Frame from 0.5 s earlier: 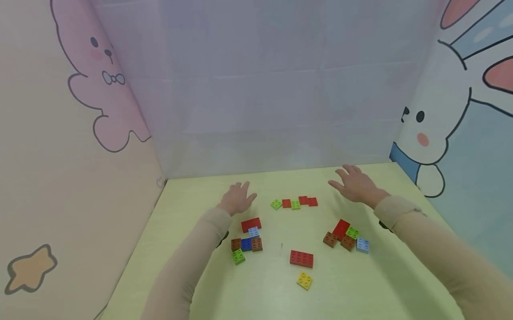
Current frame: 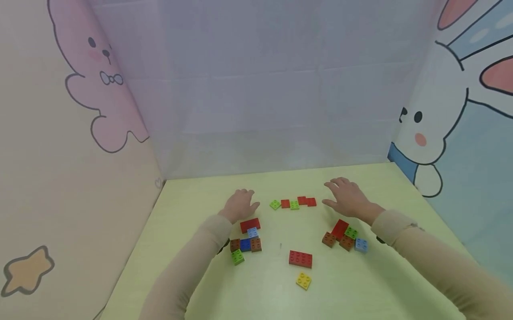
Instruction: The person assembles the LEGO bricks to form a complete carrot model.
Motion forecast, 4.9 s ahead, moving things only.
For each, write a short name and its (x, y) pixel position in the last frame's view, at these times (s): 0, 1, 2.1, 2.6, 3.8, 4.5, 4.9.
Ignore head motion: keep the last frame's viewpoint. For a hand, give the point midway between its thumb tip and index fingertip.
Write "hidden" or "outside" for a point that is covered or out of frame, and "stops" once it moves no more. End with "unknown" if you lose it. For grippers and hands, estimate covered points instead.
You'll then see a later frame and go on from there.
small yellow square brick: (304, 281) (304, 281) (304, 281) (305, 281) (299, 275) (293, 263) (296, 257)
red 2x4 brick: (301, 259) (301, 259) (301, 258) (301, 253) (303, 246) stops
left hand: (254, 198) (274, 220) (289, 258) (299, 273) (295, 275) (291, 263) (293, 257)
right hand: (323, 193) (307, 221) (297, 255) (299, 254) (301, 249) stops

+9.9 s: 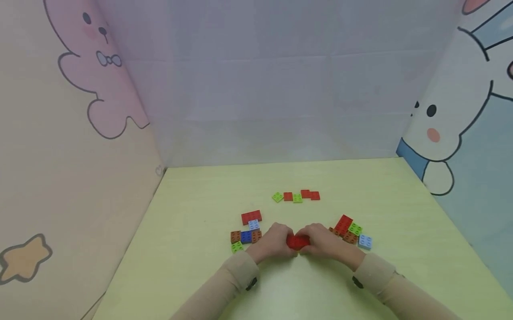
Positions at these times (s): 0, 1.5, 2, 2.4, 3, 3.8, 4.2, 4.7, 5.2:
red 2x4 brick: (343, 224) (343, 224) (343, 224) (343, 224) (342, 225) (341, 226) (339, 224) (337, 221) (333, 215)
right hand: (296, 246) (296, 248) (297, 248) (296, 248) (320, 229) (339, 225) (339, 224) (335, 223) (328, 218)

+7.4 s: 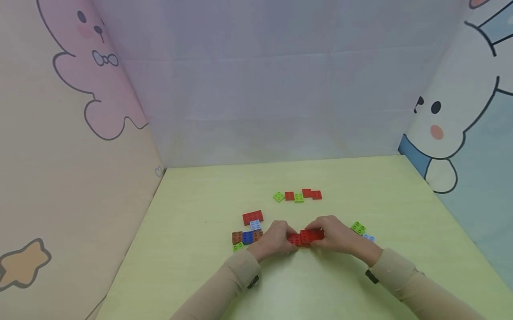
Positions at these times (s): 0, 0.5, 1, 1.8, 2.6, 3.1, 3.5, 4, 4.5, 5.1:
left hand: (298, 246) (298, 246) (298, 246) (298, 246) (297, 247) (298, 246) (298, 246) (297, 245) (294, 246) (259, 219)

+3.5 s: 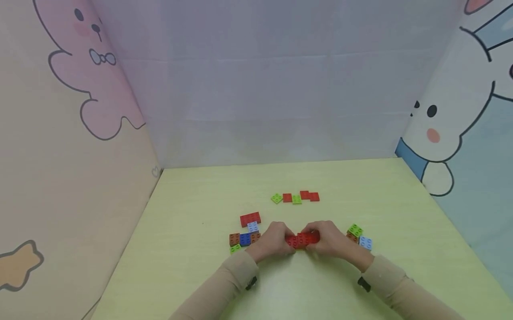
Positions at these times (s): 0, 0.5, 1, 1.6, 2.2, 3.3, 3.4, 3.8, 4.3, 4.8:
red 2x4 brick: (250, 219) (250, 219) (250, 219) (250, 219) (251, 218) (250, 213) (251, 214) (257, 216) (267, 228) (277, 237)
left hand: (295, 248) (295, 247) (292, 248) (257, 221) (247, 221) (247, 216) (247, 216) (254, 218) (264, 228) (275, 238)

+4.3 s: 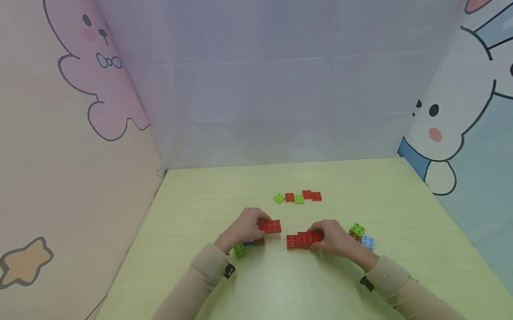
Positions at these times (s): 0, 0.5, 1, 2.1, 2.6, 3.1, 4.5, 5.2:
red 2x4 brick: (269, 227) (279, 235) (282, 237) (287, 238) stops
left hand: (266, 227) (278, 237) (279, 239) (287, 240) stops

